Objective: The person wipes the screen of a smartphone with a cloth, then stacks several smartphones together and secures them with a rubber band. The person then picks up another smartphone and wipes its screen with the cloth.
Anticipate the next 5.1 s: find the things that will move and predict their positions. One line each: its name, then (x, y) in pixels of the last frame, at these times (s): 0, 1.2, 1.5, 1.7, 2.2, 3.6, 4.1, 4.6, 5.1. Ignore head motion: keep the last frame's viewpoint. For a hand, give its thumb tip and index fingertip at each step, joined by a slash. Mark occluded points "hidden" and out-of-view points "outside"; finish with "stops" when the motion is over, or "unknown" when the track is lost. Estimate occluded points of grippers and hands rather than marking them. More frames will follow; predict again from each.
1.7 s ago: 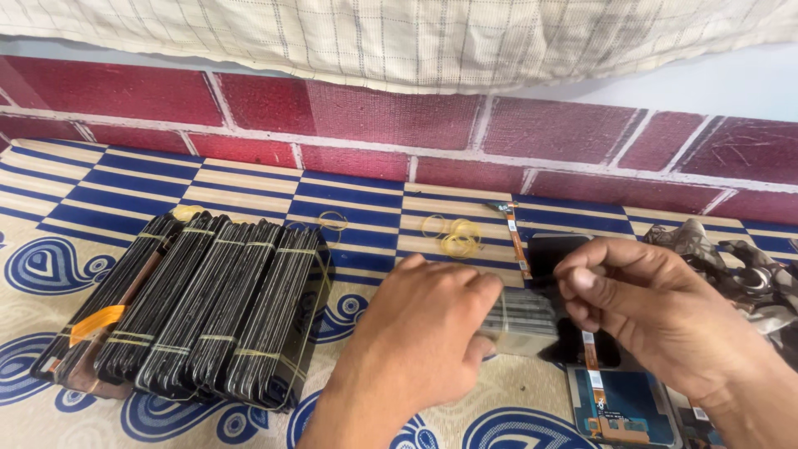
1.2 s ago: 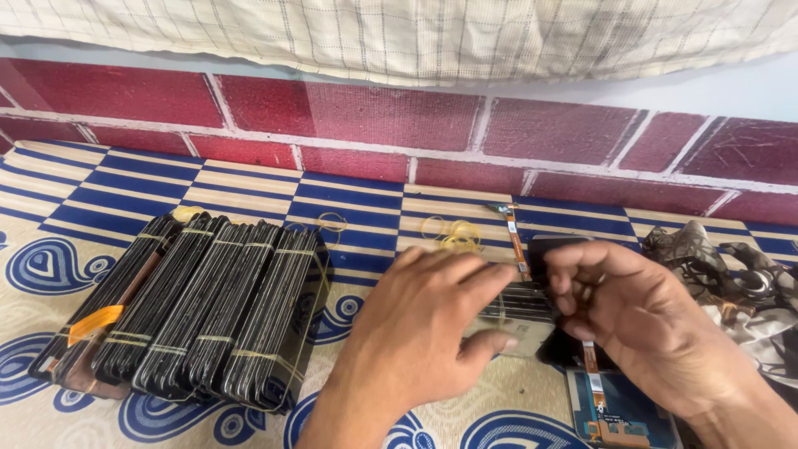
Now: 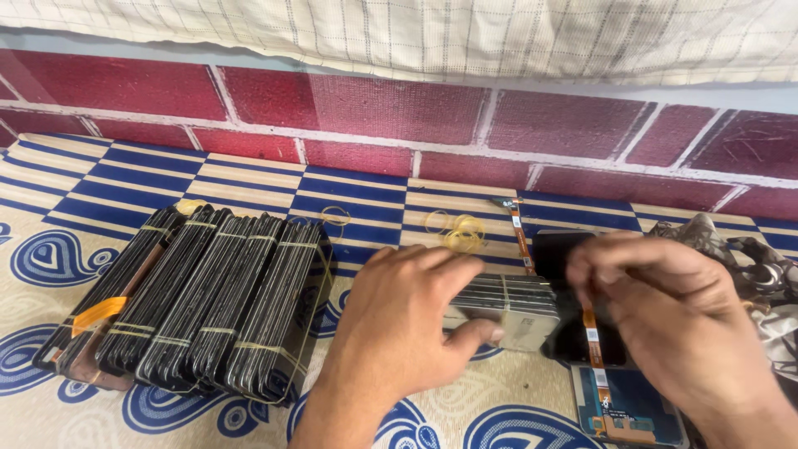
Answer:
banded stack of phone screens: (486, 309) (479, 312) (472, 314) (471, 314) (471, 316) (506, 314) (446, 234) (456, 247) (509, 289)
yellow rubber band: hidden hidden hidden (463, 223) (502, 218) (582, 232) (534, 286) (515, 291) (561, 287)
left hand: (505, 336)/(477, 273) (476, 347)/(463, 286) (475, 346)/(463, 290) (476, 346)/(463, 287) (491, 290)/(470, 227) (490, 348)/(486, 310) (439, 183)/(424, 175) (434, 193)/(433, 191) (529, 272)/(500, 226)
right hand: (603, 286)/(587, 262) (520, 244)/(516, 230) (482, 250)/(456, 235) (486, 251)/(470, 241) (536, 234)/(529, 235) (562, 262)/(586, 183) (479, 363)/(546, 197) (451, 377)/(519, 206) (501, 339)/(557, 181)

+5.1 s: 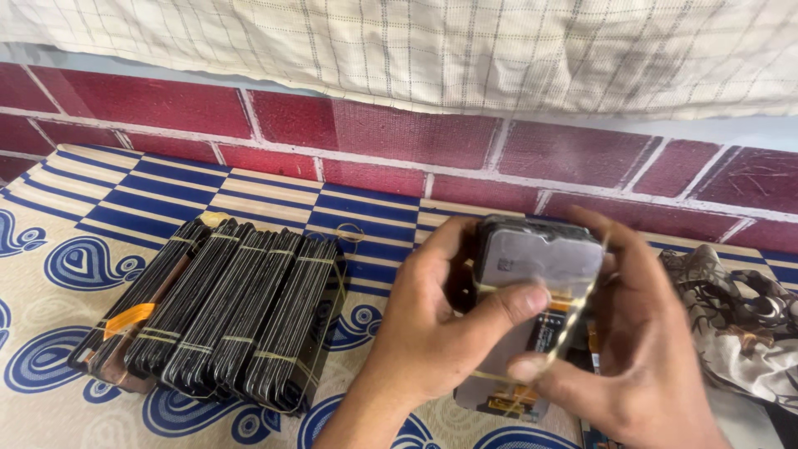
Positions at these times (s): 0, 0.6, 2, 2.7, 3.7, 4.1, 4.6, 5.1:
banded stack of phone screens: (526, 312) (563, 321) (557, 320) (532, 306) (521, 306) (515, 300) (466, 255) (111, 206)
yellow rubber band: (576, 312) (590, 302) (582, 305) (544, 285) (537, 290) (527, 275) (507, 228) hidden
left hand: (546, 297)/(517, 251) (563, 340)/(549, 269) (562, 345)/(545, 274) (535, 328)/(515, 244) (524, 356)/(511, 278) (522, 339)/(500, 267) (476, 309)/(447, 255) (122, 248)/(91, 214)
right hand: (518, 359)/(573, 211) (547, 343)/(573, 242) (562, 344)/(572, 291) (548, 340)/(554, 272) (537, 344)/(552, 277) (531, 326)/(538, 281) (532, 322)/(532, 248) (503, 328)/(511, 261)

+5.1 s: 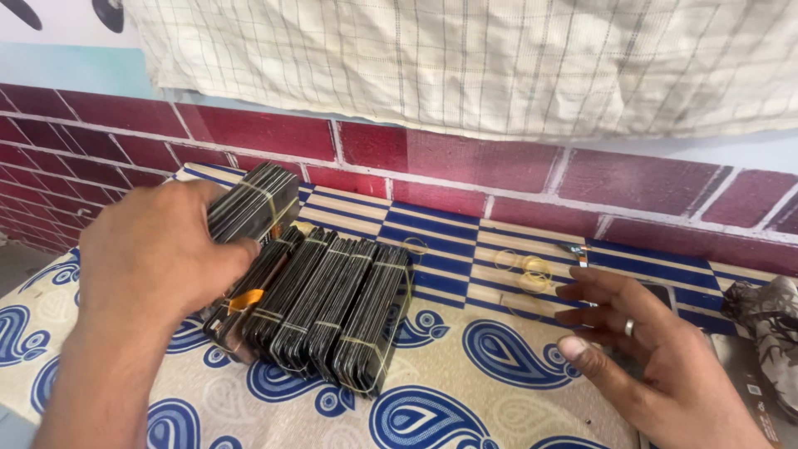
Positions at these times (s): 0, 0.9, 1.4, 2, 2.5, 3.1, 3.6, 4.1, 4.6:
banded stack of phone screens: (247, 215) (277, 234) (271, 219) (271, 227) (287, 248) (277, 253) (258, 247) (269, 251) (275, 250)
left hand: (252, 248)/(232, 220) (282, 264)/(266, 214) (283, 239)/(263, 227) (277, 247)/(257, 221) (303, 287)/(279, 230) (301, 284)/(248, 224) (282, 271)/(217, 226) (297, 271)/(248, 235) (296, 257)/(261, 216)
right hand: (566, 344)/(574, 281) (562, 350)/(569, 282) (561, 349)/(571, 285) (562, 348)/(570, 283) (561, 345)/(573, 281) (563, 348)/(579, 277) (563, 351)/(583, 276) (561, 351)/(565, 288) (394, 267)/(410, 221)

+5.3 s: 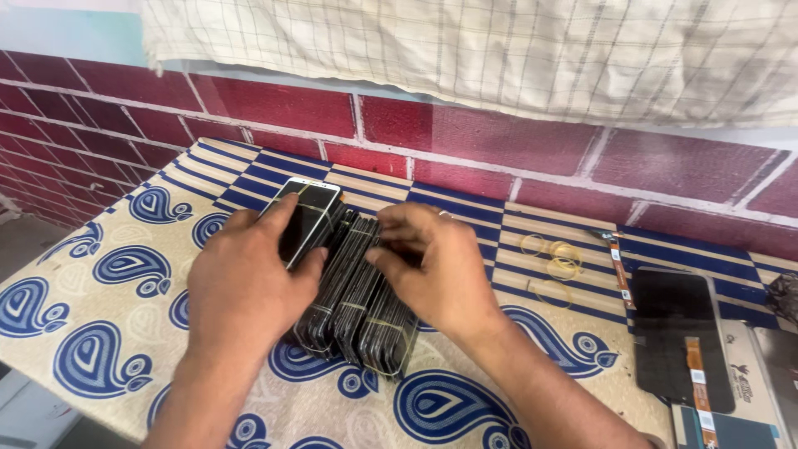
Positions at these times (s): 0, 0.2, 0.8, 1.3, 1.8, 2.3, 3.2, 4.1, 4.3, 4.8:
banded stack of phone screens: (297, 229) (294, 228) (303, 229) (286, 248) stops
brown and white patterned cloth: (786, 297) (786, 297) (786, 297) (786, 297) (786, 297) outside outside outside outside outside
black phone screen: (680, 337) (680, 337) (680, 337) (680, 337) (680, 337) (680, 337) (680, 337) (673, 337) (670, 310) (733, 270)
left hand: (321, 255)/(289, 196) (318, 254)/(284, 191) (340, 243)/(300, 184) (578, 248)/(582, 200) (703, 282)/(697, 239) (693, 310)/(694, 266) (696, 332)/(652, 302) (677, 324)/(663, 316) (670, 302)/(661, 296) (641, 281)/(634, 258)
right hand: (372, 255)/(379, 219) (375, 268)/(374, 231) (378, 263)/(382, 232) (572, 253)/(567, 227) outside outside (790, 302)/outside outside (795, 300)/outside outside

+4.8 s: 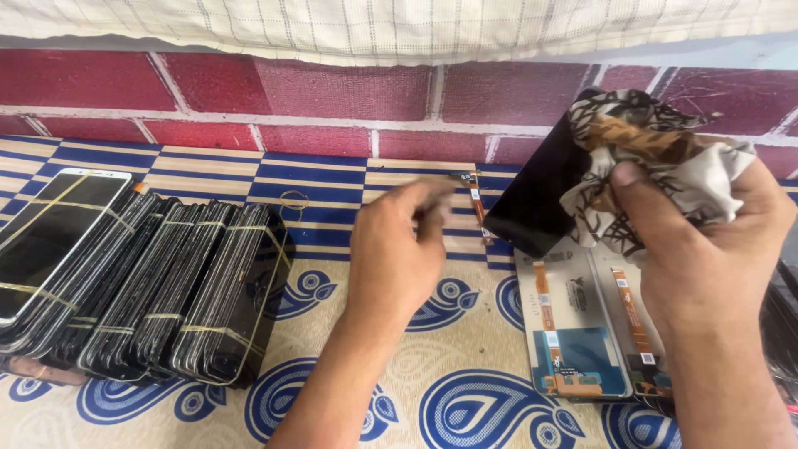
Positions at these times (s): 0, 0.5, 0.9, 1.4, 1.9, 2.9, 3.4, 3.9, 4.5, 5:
brown and white patterned cloth: (651, 168) (563, 185) (492, 192) (456, 226) (502, 193) (466, 287) (466, 292) (525, 195) (494, 193) (489, 226)
black phone screen: (549, 181) (483, 220) (468, 231) (451, 225) (481, 238) (451, 213) (449, 209) (487, 247) (477, 240) (477, 231)
left hand: (461, 207)/(456, 186) (463, 187)/(523, 193) (450, 193)/(496, 188) (434, 187)/(483, 197) (458, 193)/(517, 210) (420, 188)/(469, 207) (419, 185)/(474, 194) (467, 199)/(526, 209) (461, 200)/(508, 197) (447, 203)/(495, 201)
right hand: (626, 173)/(643, 153) (561, 184)/(576, 170) (503, 215)/(513, 180) (477, 297)/(461, 219) (526, 249)/(513, 191) (469, 317)/(453, 287) (488, 316)/(463, 290) (535, 250)/(532, 201) (509, 244)/(497, 202) (499, 266)/(485, 231)

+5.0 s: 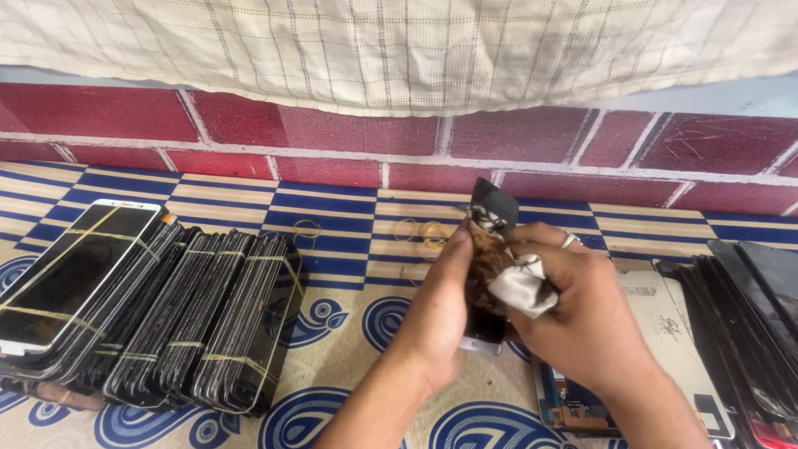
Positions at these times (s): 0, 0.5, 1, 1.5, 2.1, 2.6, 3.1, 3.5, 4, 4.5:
brown and white patterned cloth: (505, 268) (504, 273) (525, 238) (618, 220) (618, 219) (671, 214) (710, 209) (684, 213) (575, 241) (519, 277)
black phone screen: (489, 264) (483, 263) (493, 276) (417, 266) (373, 321) (383, 301) (361, 335) stops
phone screen with silver and blue back: (561, 387) (561, 387) (561, 387) (561, 387) (561, 387) (561, 387) (610, 355) (576, 314) (527, 270) (444, 247)
left hand: (460, 237)/(505, 235) (462, 231)/(503, 223) (476, 233)/(515, 222) (416, 246)/(421, 217) (368, 309)/(340, 298) (379, 323)/(368, 292) outside/(592, 259) (557, 416)/(539, 222) (542, 258)/(468, 200) (413, 208)/(424, 175)
right hand: (510, 299)/(497, 265) (513, 308)/(505, 262) (525, 266)/(521, 234) (596, 224)/(608, 200) (587, 226)/(603, 198) (643, 215)/(649, 194) (679, 207)/(702, 180) (653, 219)/(676, 183) (557, 257)/(558, 231) (504, 314)/(505, 263)

